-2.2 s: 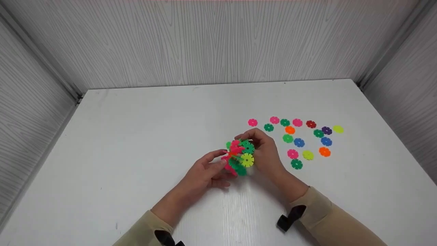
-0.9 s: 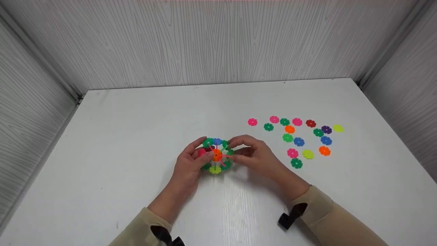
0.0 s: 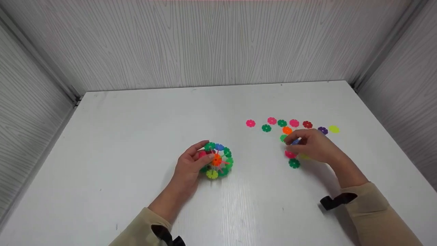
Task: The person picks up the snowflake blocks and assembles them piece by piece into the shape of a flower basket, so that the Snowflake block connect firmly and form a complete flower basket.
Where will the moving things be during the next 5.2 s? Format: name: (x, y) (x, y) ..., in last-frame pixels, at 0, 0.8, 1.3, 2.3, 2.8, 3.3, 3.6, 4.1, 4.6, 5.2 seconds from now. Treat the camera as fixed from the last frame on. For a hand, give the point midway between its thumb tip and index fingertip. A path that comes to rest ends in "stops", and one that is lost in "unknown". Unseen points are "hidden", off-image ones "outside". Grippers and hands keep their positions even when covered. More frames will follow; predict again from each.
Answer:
multicolored snowflake block assembly: (216, 161) (216, 162) (219, 166) (220, 176) (221, 177) (220, 170) stops
pink snowflake block: (290, 154) (283, 152) (239, 142) (222, 157) (222, 158) (218, 152) (217, 152) (215, 152) (210, 154) (211, 155)
dark green snowflake block: (294, 163) (294, 163) (294, 163) (294, 163) (294, 163) (294, 163) (294, 163) (274, 158) (229, 145) (223, 151)
left hand: (208, 145) (210, 146) (216, 151) (220, 159) (221, 160) (217, 156) stops
right hand: (282, 142) (274, 149) (236, 138) (218, 152) (220, 150) (280, 150) (287, 159) (265, 157) (224, 142) (219, 146)

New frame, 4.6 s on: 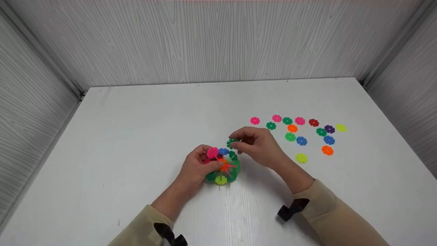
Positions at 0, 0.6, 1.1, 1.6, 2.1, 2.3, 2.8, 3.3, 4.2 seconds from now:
dark green snowflake block: (232, 143) (226, 149) (226, 155) (224, 154) (223, 151) (222, 152) (222, 151) (220, 149) (214, 151)
yellow snowflake block: (302, 158) (302, 158) (302, 158) (302, 158) (302, 158) (301, 158) (295, 158) (251, 148) (229, 148)
right hand: (227, 139) (222, 143) (222, 148) (225, 144) (282, 141) (294, 149) (285, 155) (243, 141) (228, 143)

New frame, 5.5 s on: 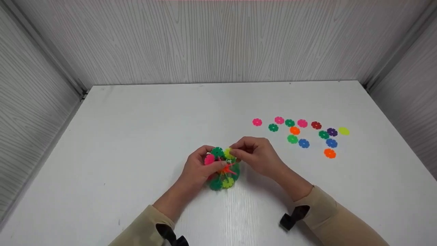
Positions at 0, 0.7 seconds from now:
pink snowflake block: (210, 160) (215, 172)
right hand: (227, 148) (234, 140)

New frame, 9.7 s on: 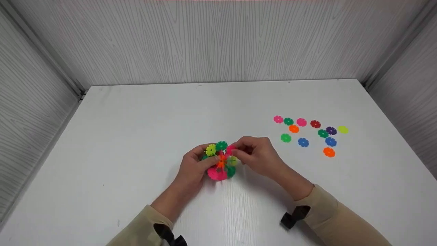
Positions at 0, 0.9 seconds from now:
multicolored snowflake block assembly: (221, 161) (231, 170)
pink snowflake block: (213, 174) (235, 186)
yellow snowflake block: (211, 150) (216, 174)
dark green snowflake block: (222, 146) (219, 159)
left hand: (216, 149) (224, 154)
right hand: (227, 148) (237, 138)

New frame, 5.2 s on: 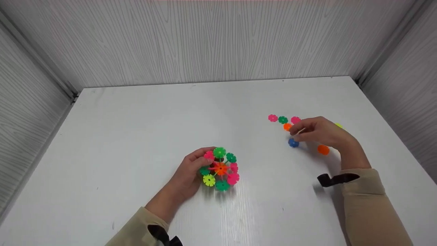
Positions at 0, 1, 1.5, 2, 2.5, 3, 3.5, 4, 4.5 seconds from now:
multicolored snowflake block assembly: (220, 169) (220, 168) (219, 167) (219, 169) (218, 170) (221, 169) (224, 169) (223, 170) (229, 178)
pink snowflake block: (233, 179) (233, 178) (232, 175) (232, 178) (231, 179) (234, 177) (239, 174) (238, 174) (245, 175)
dark green snowflake block: (221, 185) (222, 184) (222, 182) (221, 185) (219, 185) (225, 184) (231, 184) (230, 184) (242, 188)
yellow snowflake block: (209, 180) (209, 179) (209, 178) (209, 180) (207, 180) (212, 180) (218, 184) (216, 184) (230, 194)
dark green snowflake block: (204, 171) (205, 171) (204, 170) (204, 171) (203, 172) (206, 174) (209, 177) (207, 177) (218, 190)
pink snowflake block: (209, 156) (209, 156) (207, 154) (209, 155) (209, 155) (210, 156) (209, 159) (207, 160) (213, 179)
light green snowflake block: (220, 152) (219, 151) (217, 150) (219, 152) (219, 153) (220, 152) (218, 154) (216, 154) (218, 164)
blue snowflake block: (294, 142) (258, 148) (232, 151) (229, 155) (228, 158) (229, 155) (227, 153) (225, 153) (226, 161)
left hand: (213, 152) (213, 151) (212, 152) (212, 152) (212, 153) (215, 154) (217, 154) (217, 154) (220, 157)
right hand: (290, 132) (256, 143) (231, 147) (227, 152) (224, 154) (225, 150) (224, 148) (222, 149) (223, 151)

